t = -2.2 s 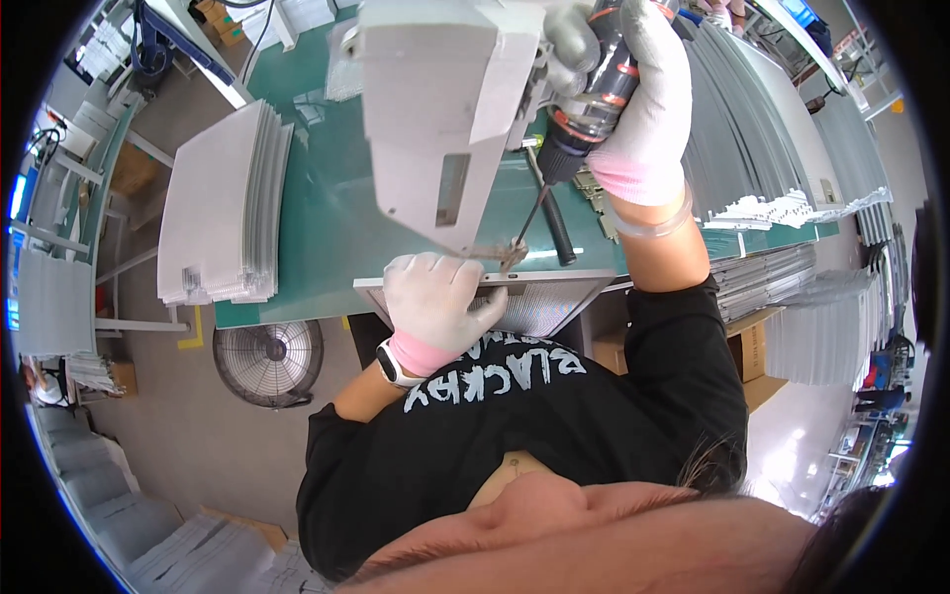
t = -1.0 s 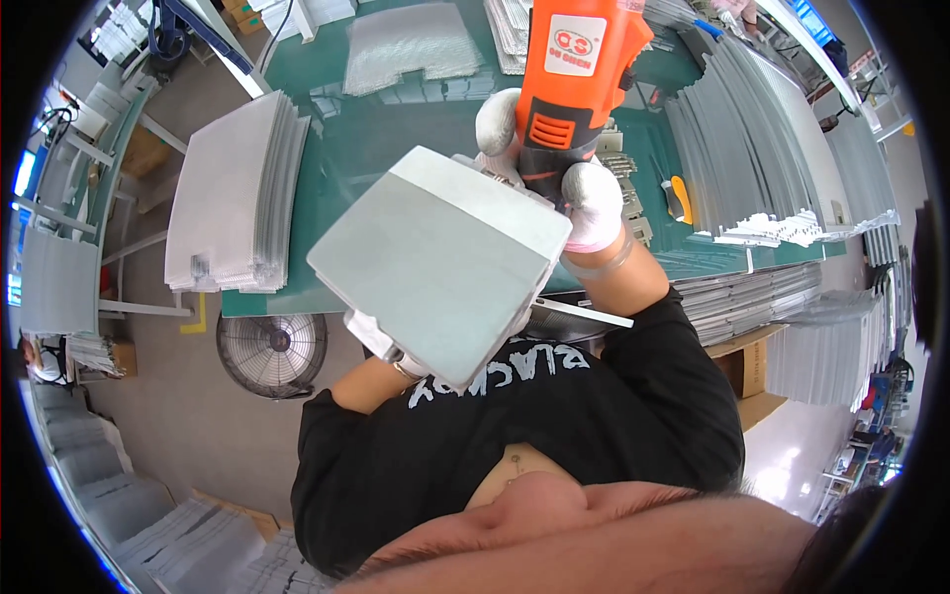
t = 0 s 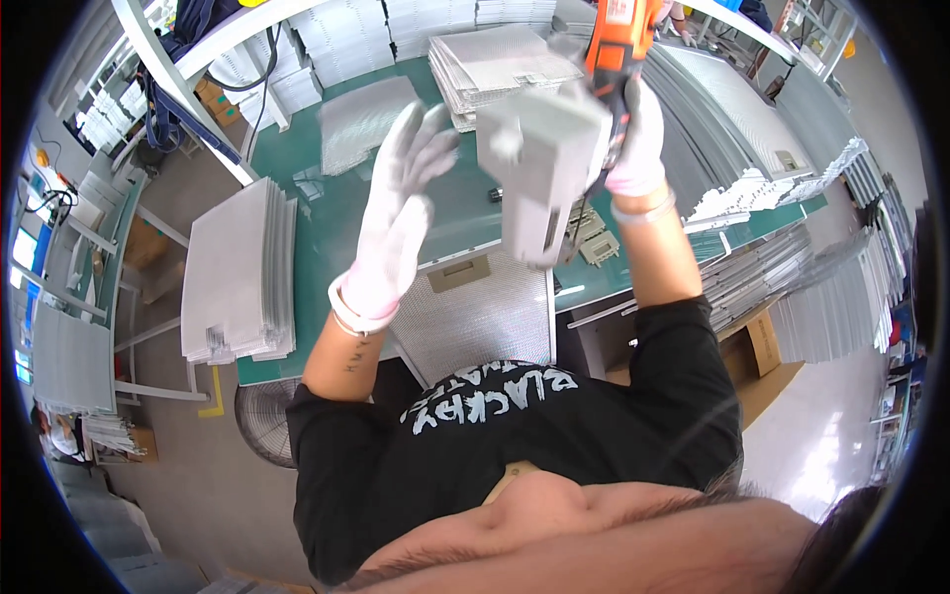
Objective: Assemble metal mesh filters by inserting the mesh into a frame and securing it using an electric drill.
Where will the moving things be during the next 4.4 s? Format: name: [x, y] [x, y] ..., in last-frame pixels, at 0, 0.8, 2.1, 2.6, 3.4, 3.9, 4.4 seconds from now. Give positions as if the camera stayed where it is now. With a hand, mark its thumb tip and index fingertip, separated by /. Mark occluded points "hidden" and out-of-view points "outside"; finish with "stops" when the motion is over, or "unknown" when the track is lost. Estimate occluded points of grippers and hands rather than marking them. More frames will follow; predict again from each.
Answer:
orange electric drill with screw feeder: [601, 101] [610, 188] [615, 66] [613, 41] outside stops
framed metal mesh filter: [472, 316] [472, 316] [475, 294] [421, 203] [525, 282] [815, 97] [732, 100]
notched fine mesh sheet: [226, 270] [226, 270] [226, 270] [226, 270] [226, 270] [226, 270] [227, 248]
left hand: [443, 201]/[429, 114] [553, 286]/[588, 224] [429, 250]/[429, 225] [355, 114]/[351, 103] [399, 259]/[387, 196] [262, 306]/[227, 300] [257, 320]/[224, 309]
right hand: [634, 70]/[578, 57] [648, 187]/[561, 158] outside [599, 33]/outside [621, 264]/[596, 210] [839, 182]/[839, 175] [790, 160]/[809, 161]

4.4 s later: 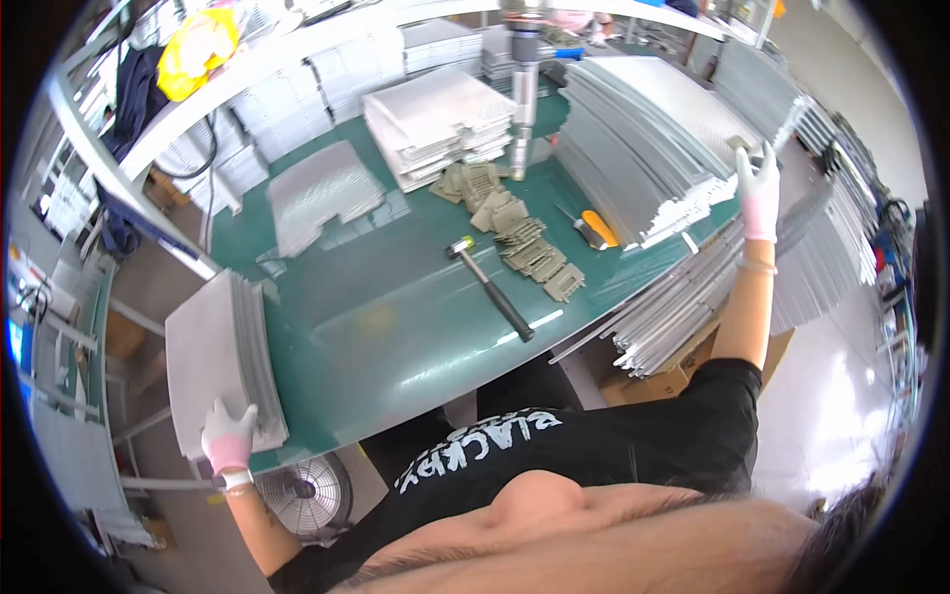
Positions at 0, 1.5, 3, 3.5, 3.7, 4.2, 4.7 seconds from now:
notched fine mesh sheet: [205, 361] [337, 298] [349, 322] [348, 316] [346, 314] hidden hidden
notched silver mesh sheet: [322, 193] [318, 193] [364, 314] [366, 313] stops
left hand: [247, 409]/[213, 401] [372, 375]/[336, 345] [355, 384]/[319, 370] [356, 385]/[319, 371] [356, 388]/[320, 374] [351, 385]/[311, 361] [352, 399]/[313, 374]
right hand: [743, 151]/[763, 146] [363, 201]/[368, 177] [447, 322]/[439, 299] [445, 325]/[439, 300] [446, 324]/[440, 299] [436, 294]/[434, 278] [422, 120]/[448, 108]

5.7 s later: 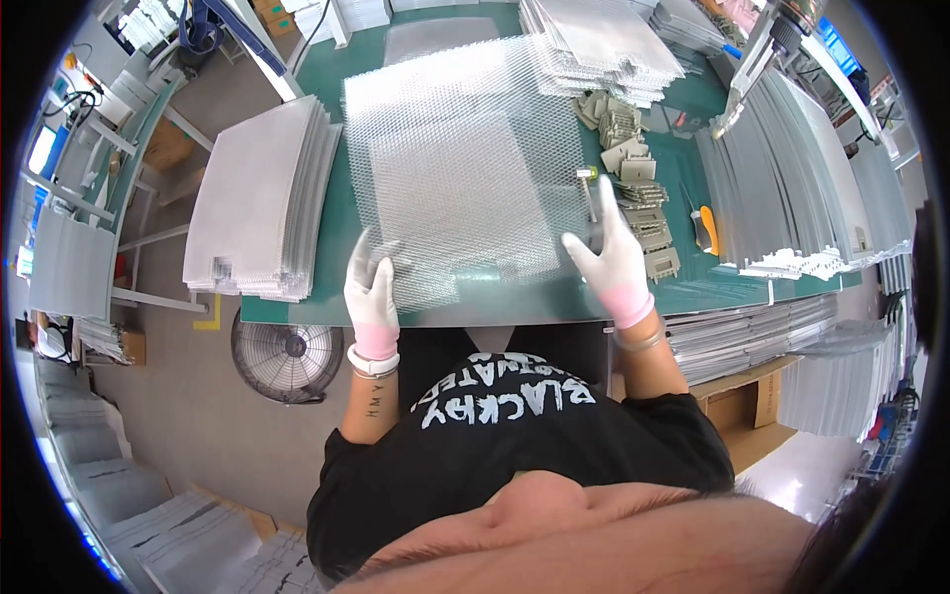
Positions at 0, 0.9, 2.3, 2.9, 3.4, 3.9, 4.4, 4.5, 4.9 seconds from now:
notched coarse mesh sheet: [463, 160] [457, 195] [473, 245] [473, 251] [473, 251] [473, 251] [492, 276] [490, 282] [492, 288]
olive plastic latch: hidden hidden [496, 344] [496, 351] [496, 351] [498, 347] [552, 354] stops
left hand: [389, 260]/[371, 229] [428, 268]/[393, 231] [480, 357]/[490, 340] [460, 338]/[475, 328] [481, 345]/[495, 347] [475, 376]/[492, 370] [532, 332]/[541, 287] [536, 340]/[543, 297] [528, 343]/[538, 303]
right hand: [564, 246]/[597, 183] [531, 243]/[543, 208] [501, 374]/[504, 366] [509, 342]/[497, 340] [515, 333]/[505, 342] [507, 349]/[499, 349] [566, 339]/[547, 337] [564, 337]/[549, 338] [547, 337]/[539, 339]

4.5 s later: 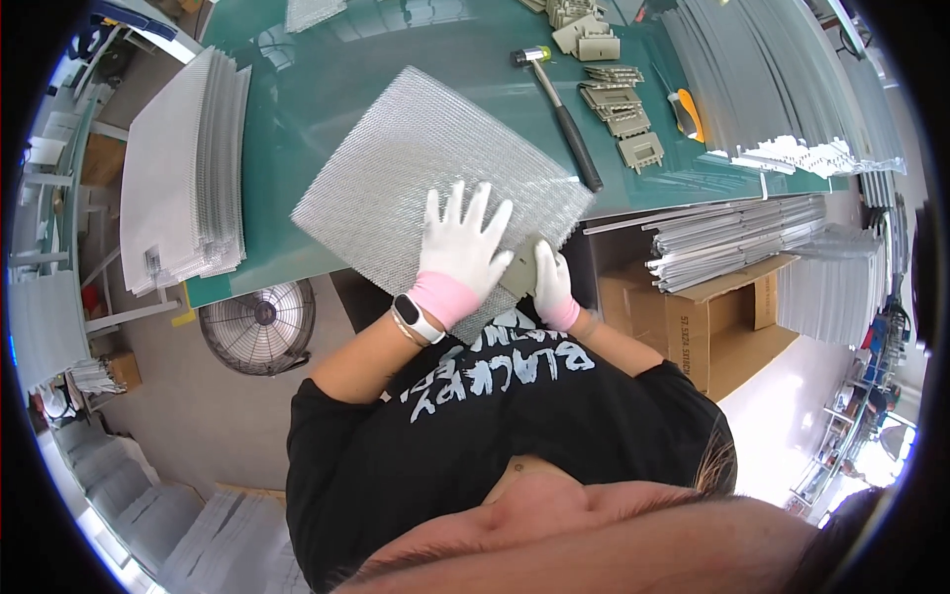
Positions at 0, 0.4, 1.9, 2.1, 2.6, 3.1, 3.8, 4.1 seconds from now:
notched coarse mesh sheet: [438, 196] [440, 202] [410, 107] [410, 107] [410, 107] [410, 107] [392, 126] [377, 87]
olive plastic latch: [522, 267] [525, 272] [432, 193] [432, 193] [432, 193] [432, 193] [401, 217] [385, 179]
bendable aluminum frame strip: hidden hidden [543, 350] [574, 356] [557, 318] [566, 311] [553, 325] [556, 326]
left hand: [506, 255]/[506, 203] [497, 260]/[500, 211] [244, 295]/[303, 291] [301, 281]/[355, 276] [379, 241]/[337, 197] [344, 135]/[304, 114] [452, 184]/[484, 181] [461, 133]/[474, 123]
right hand: [539, 246]/[522, 250] [518, 249]/[510, 252] [779, 249]/[765, 242] [849, 248]/[836, 244] [485, 77]/[494, 66] [483, 90]/[492, 75] [522, 212]/[525, 168] [519, 205]/[509, 168]

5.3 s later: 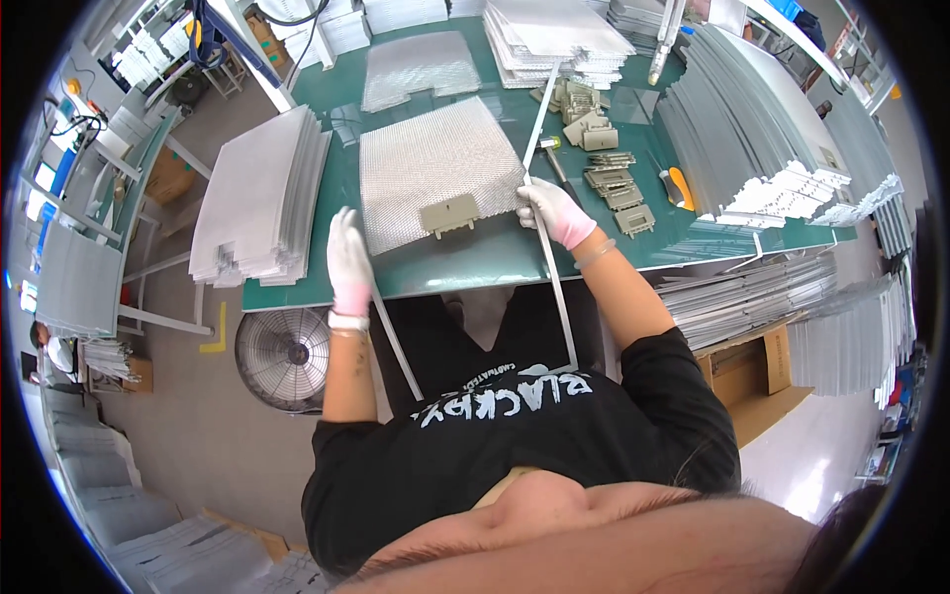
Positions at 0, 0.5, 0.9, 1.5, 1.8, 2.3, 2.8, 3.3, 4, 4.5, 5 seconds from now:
notched coarse mesh sheet: [441, 171] [460, 131] [445, 119] [355, 32] [378, 8] outside [448, 76] [431, 97] [416, 143] [467, 305] [476, 322]
olive plastic latch: [448, 214] [474, 209] [463, 242] [367, 175] [385, 142] [425, 115] [437, 187] [426, 176] [398, 127] [429, 203] [445, 204]
bendable aluminum frame strip: [573, 365] [575, 364] [569, 345] [501, 278] [490, 240] [507, 231] [531, 220] [523, 214] [504, 183] [505, 194] [516, 205]
left hand: [361, 227]/[372, 215] [386, 228]/[362, 192] [342, 270]/[335, 241] [275, 224]/[272, 199] [289, 182]/[277, 142] [355, 142]/[348, 132] [383, 207]/[374, 191] [322, 163]/[312, 151] [289, 179]/[286, 147] [338, 350]/[389, 336] [442, 293]/[454, 260]
right hand: [518, 192]/[514, 187] [565, 198]/[554, 184] [582, 221]/[576, 189] [544, 120]/[539, 87] [568, 86]/[551, 69] [581, 96]/[584, 103] [539, 175]/[533, 158] [556, 104]/[553, 80] [553, 85]/[540, 72] [639, 309]/[602, 277] [637, 356]/[606, 306]

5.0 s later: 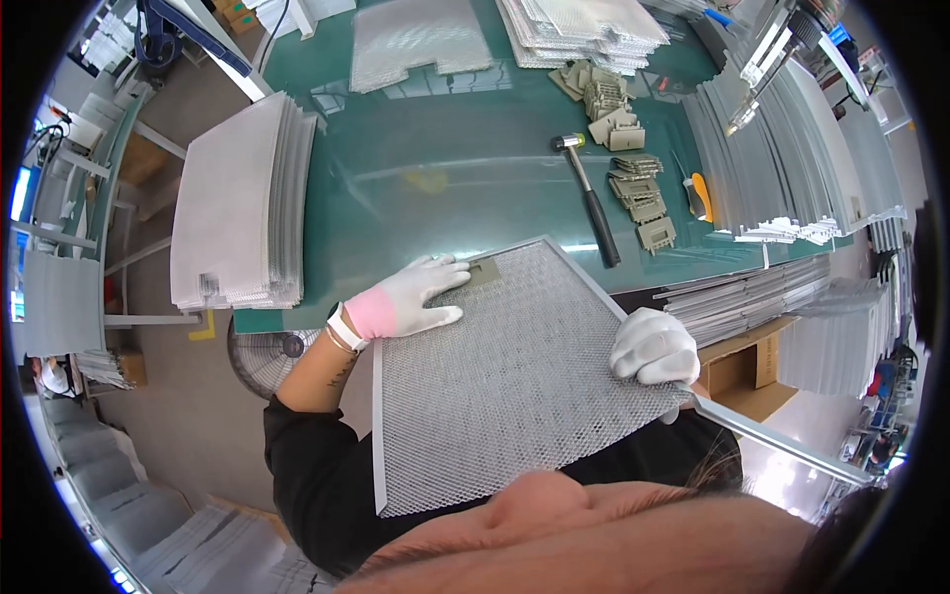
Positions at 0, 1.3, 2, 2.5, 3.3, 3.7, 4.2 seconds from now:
notched coarse mesh sheet: [505, 379] [462, 222] [456, 217] [451, 241] [438, 221] [429, 219] [434, 226]
olive plastic latch: [478, 272] [460, 253] [481, 276] [478, 294] [454, 294] [454, 286] [460, 288]
bendable aluminum frame strip: [545, 238] [537, 236] [573, 258] [572, 275] [548, 281] [546, 278] [555, 277]
left hand: [456, 322]/[464, 278] [303, 275]/[294, 255] [307, 226]/[286, 200] [334, 223]/[297, 206] [313, 181]/[254, 174] [285, 193]/[252, 174] [293, 200]/[248, 190]
right hand: [664, 429]/[641, 378] [640, 163]/[628, 147] [623, 170]/[583, 123] [545, 180]/[459, 167] [547, 156]/[451, 139] [539, 153]/[447, 138] [539, 160]/[452, 144]

